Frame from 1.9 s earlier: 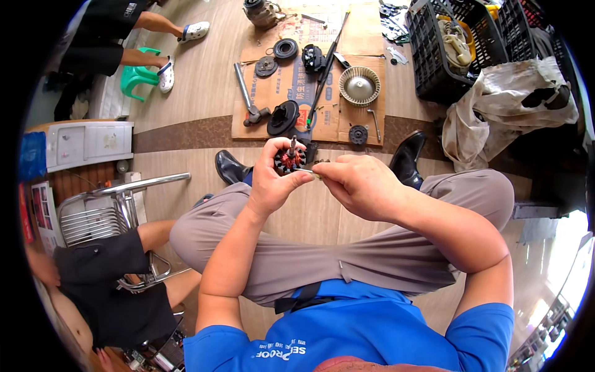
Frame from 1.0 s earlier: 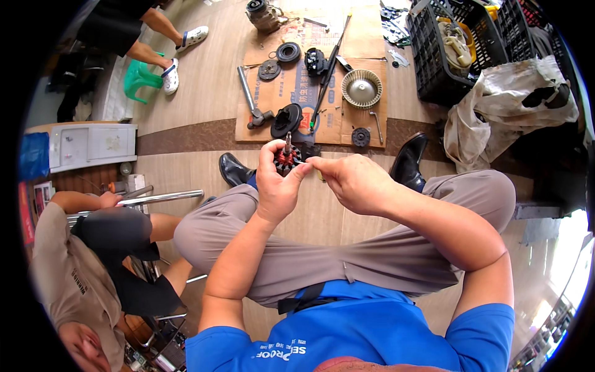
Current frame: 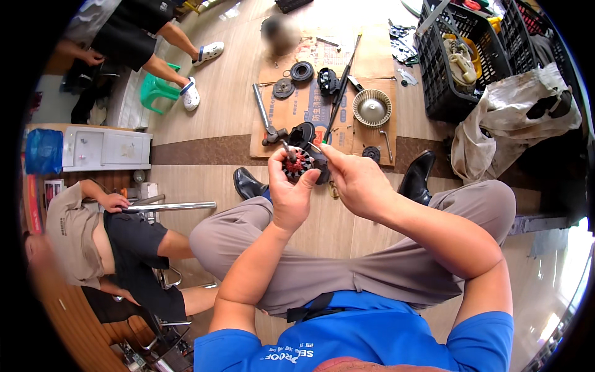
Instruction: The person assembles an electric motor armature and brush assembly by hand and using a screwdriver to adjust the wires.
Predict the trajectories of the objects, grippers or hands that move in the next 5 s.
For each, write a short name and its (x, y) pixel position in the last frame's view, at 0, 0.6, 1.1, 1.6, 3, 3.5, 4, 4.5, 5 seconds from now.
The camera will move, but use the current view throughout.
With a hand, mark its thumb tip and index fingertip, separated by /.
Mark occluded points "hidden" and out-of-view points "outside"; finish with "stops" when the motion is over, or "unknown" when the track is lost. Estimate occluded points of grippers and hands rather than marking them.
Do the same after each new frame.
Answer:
motor armature with copper windings: (297, 164) (294, 166) (294, 166) (301, 175) (320, 172) (282, 156) (276, 160) (270, 160) (269, 159)
small green-handled screwdriver: (320, 151) (311, 170) (311, 171) (338, 163) (332, 157) (344, 148) (339, 152) (338, 157) (336, 160)
left hand: (316, 170)/(295, 151) (314, 172)/(295, 152) (313, 173)/(295, 153) (320, 188)/(301, 159) (334, 201)/(317, 147) (261, 155)/(288, 148) (256, 155)/(286, 148) stops
right hand: (331, 168)/(323, 149) (331, 183)/(316, 164) (331, 184)/(320, 171) (330, 175)/(327, 165) (321, 185)/(328, 158) (327, 168)/(331, 140) (328, 175)/(332, 150) (326, 176)/(328, 157) (327, 178)/(327, 164)

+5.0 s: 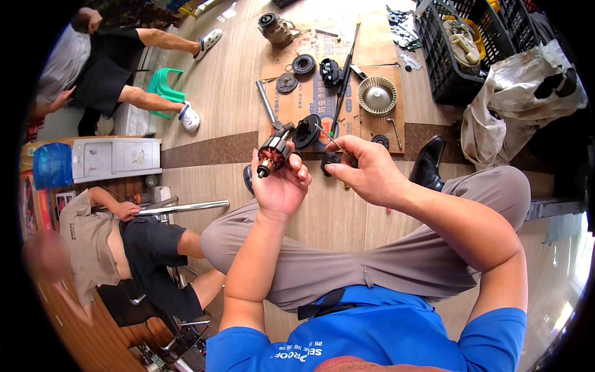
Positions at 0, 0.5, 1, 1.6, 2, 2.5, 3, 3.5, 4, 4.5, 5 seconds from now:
motor armature with copper windings: (273, 153) (280, 153) (315, 163) (289, 151) (293, 160) (303, 164) (306, 164) (308, 163) (329, 181) stops
small green-handled screwdriver: (341, 150) (342, 152) (323, 160) (328, 142) (324, 166) (327, 174) (325, 174) (324, 171) (340, 182) stops
left hand: (256, 150)/(291, 143) (261, 150)/(299, 147) (300, 152)/(338, 162) (266, 146)/(297, 138) (269, 145)/(295, 149) (288, 146)/(307, 153) (294, 145)/(304, 154) (297, 143)/(305, 154) (323, 164)/(329, 174) (329, 164)/(330, 171) (325, 164)/(325, 169)
right hand: (332, 169)/(332, 154) (332, 168)/(331, 155) (336, 176)/(327, 158) (326, 150)/(323, 146) (331, 170)/(329, 166) (335, 176)/(335, 175) (331, 176)/(331, 175) (329, 175)/(330, 174) (345, 185)/(341, 183) stops

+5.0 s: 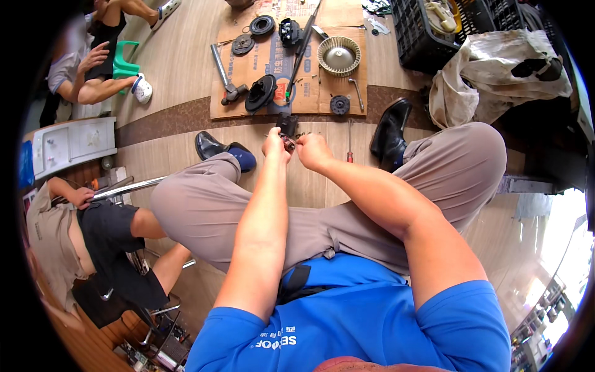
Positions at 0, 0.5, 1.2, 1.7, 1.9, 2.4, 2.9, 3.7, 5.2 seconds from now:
motor armature with copper windings: (287, 142) (283, 135) (282, 135) (282, 134) (284, 133) (283, 131) (280, 118) (291, 133) (244, 133)
small green-handled screwdriver: (296, 143) (291, 139) (288, 139) (288, 139) (290, 138) (290, 137) (289, 124) (291, 89) (268, 132)
left hand: (279, 126)/(280, 132) (275, 116)/(283, 124) (273, 116)/(281, 122) (273, 116)/(277, 121) (276, 116)/(280, 122) (271, 118)/(278, 124) (257, 110)/(274, 109) (272, 137)/(294, 109) (264, 127)/(250, 123)
right hand: (299, 144)/(297, 144) (295, 140)/(292, 137) (292, 142)/(291, 137) (293, 141)/(289, 137) (295, 142)/(290, 138) (291, 140)/(290, 136) (290, 125)/(293, 110) (286, 101)/(283, 104) (281, 138)/(271, 136)

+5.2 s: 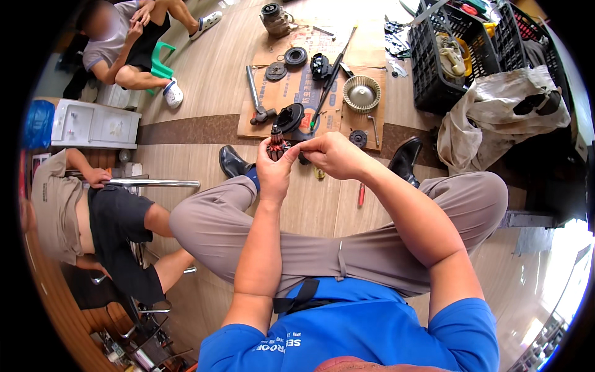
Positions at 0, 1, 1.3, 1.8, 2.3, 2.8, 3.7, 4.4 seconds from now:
motor armature with copper windings: (277, 148) (288, 154) (282, 149) (260, 125) (283, 145) (293, 138) (280, 133) (287, 134)
small green-handled screwdriver: (299, 150) (314, 135) (317, 118) (328, 69) (348, 99) (338, 137) stops
left hand: (296, 146)/(283, 141) (289, 147)/(292, 142) (248, 143)/(286, 134) (223, 111)/(272, 110) (251, 126)/(294, 131) (261, 121)/(299, 126) (256, 124)/(289, 135) (267, 123)/(295, 127)
right hand: (310, 156)/(300, 154) (319, 142)/(313, 137) (317, 122)/(312, 118) (333, 79)/(324, 81) (353, 101)/(347, 106) (337, 144)/(335, 139) stops

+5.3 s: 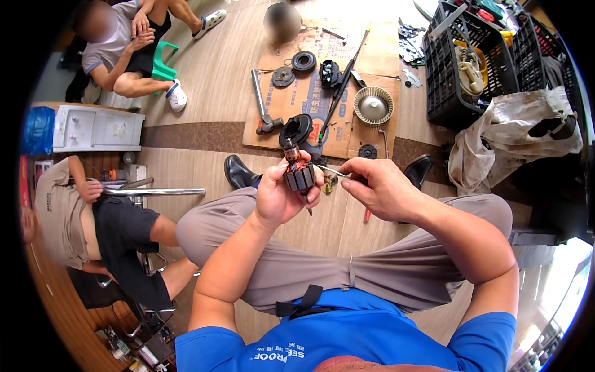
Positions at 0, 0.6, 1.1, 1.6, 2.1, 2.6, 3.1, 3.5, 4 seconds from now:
motor armature with copper windings: (299, 176) (303, 175) (290, 169) (283, 159) (275, 158) (287, 163) (302, 173) (300, 177) (300, 180)
left hand: (282, 163)/(309, 155) (290, 166)/(307, 156) (272, 153)/(299, 152) (260, 148)/(298, 161) (253, 148)/(291, 155) (263, 157)/(293, 151) (301, 173)/(308, 150) (287, 170)/(304, 157) (287, 173)/(305, 159)

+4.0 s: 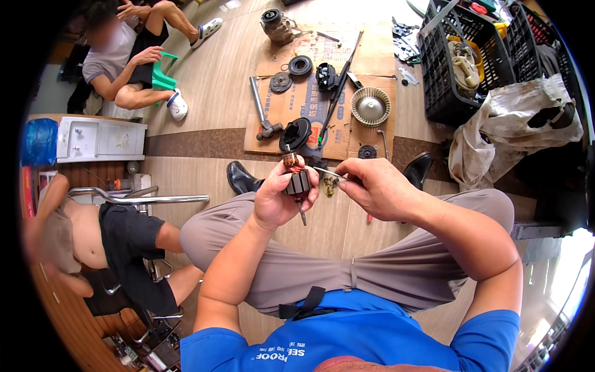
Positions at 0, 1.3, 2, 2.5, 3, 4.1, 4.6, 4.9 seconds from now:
motor armature with copper windings: (297, 181) (306, 181) (298, 173) (293, 167) (280, 162) (248, 156) (230, 167) (234, 165)
small green-handled screwdriver: (343, 178) (344, 177) (360, 279) (362, 282) (350, 232) (378, 133) (387, 171) (366, 187)
left hand: (284, 175)/(302, 161) (293, 177)/(308, 164) (261, 154)/(295, 156) (257, 153)/(291, 153) (257, 153)/(285, 153) (222, 153)/(246, 144) (206, 162)/(226, 155) (210, 162)/(228, 156)
right hand: (345, 187)/(343, 178) (346, 186)/(343, 176) (399, 326)/(344, 284) (411, 347)/(353, 299) (343, 253)/(349, 240) (372, 142)/(368, 142) (396, 181)/(396, 179) (368, 194)/(370, 193)

